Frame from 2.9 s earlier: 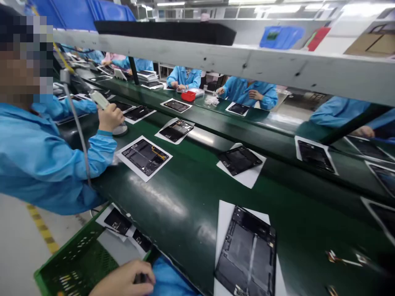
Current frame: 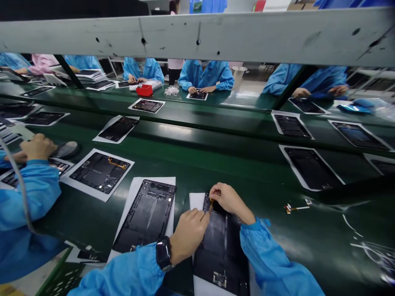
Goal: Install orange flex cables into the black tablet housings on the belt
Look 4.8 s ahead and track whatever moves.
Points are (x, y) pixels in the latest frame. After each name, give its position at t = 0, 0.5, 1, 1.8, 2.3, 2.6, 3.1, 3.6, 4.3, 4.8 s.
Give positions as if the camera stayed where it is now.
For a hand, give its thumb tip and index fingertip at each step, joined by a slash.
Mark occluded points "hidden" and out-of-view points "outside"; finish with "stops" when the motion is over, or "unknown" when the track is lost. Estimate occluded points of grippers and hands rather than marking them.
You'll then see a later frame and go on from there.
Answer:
left hand: (206, 220)/(209, 217) (207, 220)/(211, 218) (208, 221)/(211, 220) (211, 227)/(211, 223) (210, 225)/(213, 223) (209, 223)/(214, 221) (211, 227)/(212, 223) (211, 230)/(212, 225) (203, 230)/(210, 225) (203, 235)/(209, 228)
right hand: (213, 195)/(211, 197) (211, 195)/(213, 194) (210, 199)/(214, 194) (210, 198)/(215, 193) (210, 198)/(216, 193) (211, 197)/(216, 193) (210, 198)/(216, 193) (210, 197)/(216, 193) (228, 225)/(226, 226) (220, 229)/(215, 228)

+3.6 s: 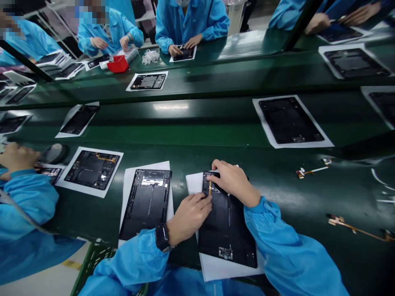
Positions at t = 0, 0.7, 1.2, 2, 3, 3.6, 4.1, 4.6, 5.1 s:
black tablet housing on white sheet: (226, 219) (226, 219) (226, 219) (226, 219) (226, 219) (224, 217) (208, 196) (177, 119) (154, 123)
black tablet housing on white sheet: (289, 120) (289, 120) (289, 120) (289, 120) (289, 120) (289, 120) (289, 120) (289, 120) (247, 117)
orange flex cable: (210, 187) (207, 193) (205, 193) (197, 195) (200, 194) (204, 202) (202, 180) (177, 151) (140, 108)
orange flex cable: (357, 229) (357, 229) (357, 229) (357, 229) (357, 229) (357, 229) (360, 229) (328, 202) (332, 202)
left hand: (212, 210)/(213, 204) (204, 211)/(211, 205) (204, 216)/(210, 209) (199, 210)/(206, 185) (202, 216)/(204, 184) (205, 189)/(207, 175) (199, 155)/(195, 157) (202, 104)/(198, 106) (226, 146)/(226, 141)
right hand: (209, 176)/(214, 170) (229, 204)/(227, 205) (220, 209)/(216, 208) (211, 212)/(206, 208) (214, 212)/(208, 213) (239, 206)/(234, 204) (343, 215)/(341, 218) (310, 213)/(306, 208) (321, 218)/(310, 211)

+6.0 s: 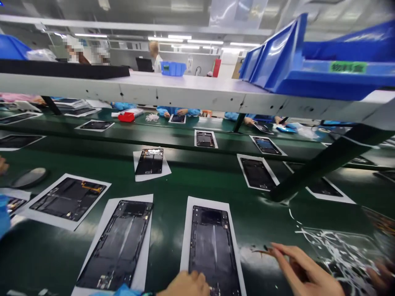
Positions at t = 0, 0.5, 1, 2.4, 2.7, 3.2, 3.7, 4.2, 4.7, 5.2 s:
orange flex cable: (239, 229) (201, 222) (199, 220) (199, 222) (199, 221) (200, 222) (199, 221) (199, 220) (197, 221) (196, 223)
left hand: (204, 294)/(202, 289) (194, 239)/(199, 231) (198, 238)/(201, 235) (199, 239)/(201, 239) (198, 240)/(202, 240) (201, 242)/(203, 237) (196, 249)/(201, 236) (196, 249)/(201, 236) (193, 254)/(199, 239) (192, 252)/(197, 225)

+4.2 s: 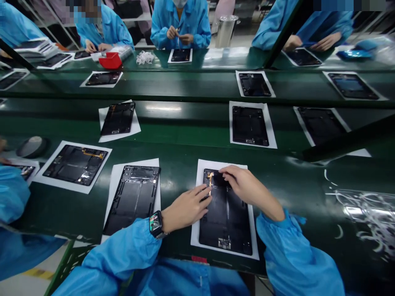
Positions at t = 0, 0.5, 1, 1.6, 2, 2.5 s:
orange flex cable: (210, 185) (200, 184) (188, 186) (184, 183) stops
left hand: (207, 210)/(212, 199) (204, 214)/(211, 201) (203, 212)/(208, 190) (201, 209)/(207, 188) stops
right hand: (227, 174)/(219, 173) (221, 203)/(218, 199) (209, 204)/(207, 206) (208, 205)/(203, 204) (210, 209)/(206, 204) (206, 205)/(201, 204)

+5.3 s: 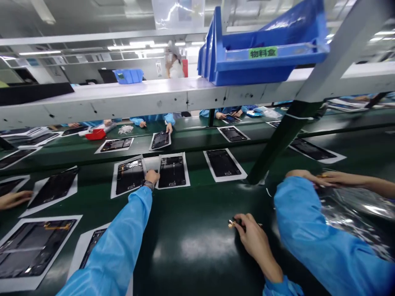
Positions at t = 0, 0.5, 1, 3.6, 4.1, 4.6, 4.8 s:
black tablet housing on white sheet: (94, 245) (94, 245) (94, 245) hidden (97, 271) (96, 258) (108, 236)
black tablet housing on white sheet: (172, 171) (169, 171) (185, 247) (201, 247) stops
orange flex cable: (242, 224) (241, 221) (256, 219) stops
left hand: (161, 172)/(157, 171) (160, 171)/(158, 173) (164, 250)/(162, 244) unknown
right hand: (236, 223)/(234, 222) (240, 218)/(239, 223) (278, 175)/(278, 175) (229, 219)/(233, 214) (219, 220)/(220, 225) stops

